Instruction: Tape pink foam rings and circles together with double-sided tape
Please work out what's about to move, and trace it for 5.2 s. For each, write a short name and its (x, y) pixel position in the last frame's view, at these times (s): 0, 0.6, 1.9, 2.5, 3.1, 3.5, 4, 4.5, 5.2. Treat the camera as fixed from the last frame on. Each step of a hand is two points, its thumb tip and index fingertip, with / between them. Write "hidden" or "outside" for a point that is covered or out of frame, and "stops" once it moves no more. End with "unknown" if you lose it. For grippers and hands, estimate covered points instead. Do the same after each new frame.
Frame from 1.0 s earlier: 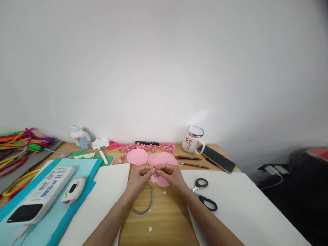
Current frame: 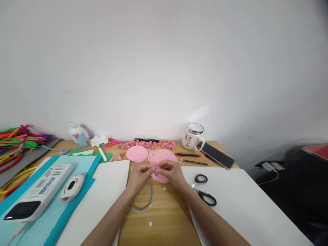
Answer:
roll of double-sided tape: (141, 195) (141, 195) (141, 195) (142, 196) (141, 187) (140, 184) (142, 185) (144, 187) (146, 186)
small rolled pink foam flower: (155, 170) (157, 170) (157, 170) (148, 163) (148, 165) (140, 160) (143, 162) (148, 162) (149, 163)
left hand: (158, 168)/(159, 169) (158, 168)/(158, 169) (160, 170)/(158, 168) (150, 162)/(149, 162) (150, 163)/(149, 165) (143, 159)/(142, 162) (146, 160)/(145, 163) (150, 162)/(148, 165) (151, 162)/(149, 164)
right hand: (156, 172)/(157, 168) (155, 174)/(157, 170) (158, 168)/(161, 163) (155, 198)/(149, 196) (150, 194)/(148, 184) (150, 188)/(148, 178) (212, 152)/(217, 143) unknown

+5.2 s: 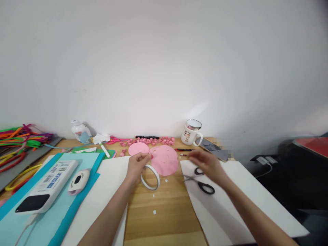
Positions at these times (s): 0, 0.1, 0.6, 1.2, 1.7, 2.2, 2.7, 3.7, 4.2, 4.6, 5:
roll of double-sided tape: (150, 177) (150, 177) (146, 184) (143, 184) (147, 185) (144, 186) (145, 187) (149, 194) stops
black-handled scissors: (200, 181) (200, 181) (200, 181) (200, 181) (200, 181) (199, 183) (179, 190) (171, 188) (172, 188) (172, 187) (173, 190)
small rolled pink foam flower: (151, 156) (150, 156) (148, 155) (151, 154) (155, 157) (152, 158) (156, 160) (162, 168) (162, 167) (162, 168) (164, 171)
left hand: (153, 156)/(151, 158) (152, 155)/(150, 157) (150, 154)/(149, 155) (153, 154)/(151, 157) (156, 157)/(154, 159) (154, 157)/(153, 159) (157, 159)/(155, 162) (164, 167)/(162, 168) (163, 166)/(162, 168) (164, 167)/(163, 168) (165, 170)/(165, 172)
right hand: (192, 159)/(191, 155) (174, 179)/(172, 164) (150, 190)/(148, 172) (148, 190)/(144, 180) (212, 184)/(194, 169) (209, 188)/(193, 176) (174, 197)/(168, 182) (171, 201)/(170, 194) (170, 199)/(174, 195) (171, 195)/(171, 192) (172, 199)/(174, 195)

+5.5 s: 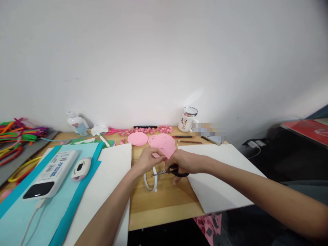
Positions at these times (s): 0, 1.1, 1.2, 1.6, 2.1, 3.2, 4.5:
roll of double-sided tape: (150, 178) (143, 173) stops
black-handled scissors: (173, 171) (196, 160) stops
small rolled pink foam flower: (165, 159) (157, 154) (157, 153) (158, 154) (159, 154) (159, 150) (161, 155)
small white piece of tape: hidden (183, 159) (183, 159) (183, 158) (182, 160) (162, 148) hidden
left hand: (165, 157)/(165, 160) (159, 154)/(157, 156) (159, 154)/(158, 155) (160, 154)/(160, 155) (160, 153)/(160, 155) (160, 150)/(159, 152) (162, 154)/(160, 156)
right hand: (172, 183)/(174, 176) (201, 160)/(192, 157) (195, 155)/(190, 157) (185, 156)/(184, 158) (184, 156)/(184, 158) (164, 147)/(165, 151) (164, 156)/(164, 158)

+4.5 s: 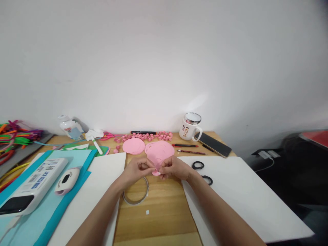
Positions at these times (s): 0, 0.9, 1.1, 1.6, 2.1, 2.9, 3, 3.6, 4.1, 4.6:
left hand: (157, 170)/(155, 172) (155, 166)/(153, 167) (154, 163)/(153, 165) (156, 164)/(154, 167) (155, 164)/(153, 166) (156, 165)/(153, 168) stops
right hand: (160, 173)/(160, 174) (160, 167)/(161, 164) (161, 164)/(161, 164) (158, 168)/(157, 168) (160, 167)/(156, 167) (160, 169)/(158, 168) stops

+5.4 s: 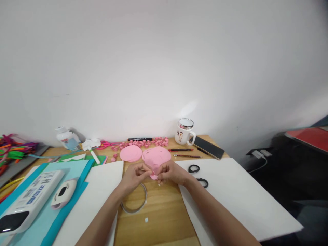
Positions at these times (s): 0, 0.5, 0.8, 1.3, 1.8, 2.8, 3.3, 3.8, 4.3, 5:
small rolled pink foam flower: (154, 176) (147, 166) (148, 167) (153, 170) (153, 171) (152, 172) (154, 169) (153, 169) (153, 168) hidden
small white piece of tape: hidden (168, 204) (169, 230) stops
left hand: (155, 173)/(151, 176) (146, 164)/(144, 166) (147, 164)/(145, 166) (153, 169)/(151, 170) (154, 171)/(152, 172) (155, 172)/(151, 169) (154, 168)/(152, 170) (154, 170)/(152, 169) (155, 169)/(153, 169) (149, 169)/(151, 168)
right hand: (157, 179)/(156, 178) (163, 190)/(164, 194) (155, 173)/(156, 166) (156, 165)/(156, 167) (155, 169)/(153, 170) (152, 178)/(148, 175) (153, 172)/(153, 169) (154, 168)/(154, 166) (154, 169)/(154, 167) (164, 158)/(164, 158)

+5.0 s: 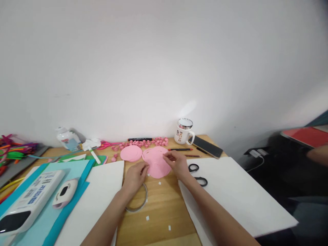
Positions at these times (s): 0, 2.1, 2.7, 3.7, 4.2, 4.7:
left hand: (149, 168)/(151, 167) (149, 169)/(150, 172) (150, 174)/(151, 165) (144, 157)/(147, 164) (145, 159)/(146, 158) (146, 162)/(142, 154)
right hand: (164, 157)/(164, 158) (165, 170)/(164, 171) (163, 167)/(160, 155) (160, 159)/(158, 152) (156, 165)/(154, 159) (153, 178)/(150, 167)

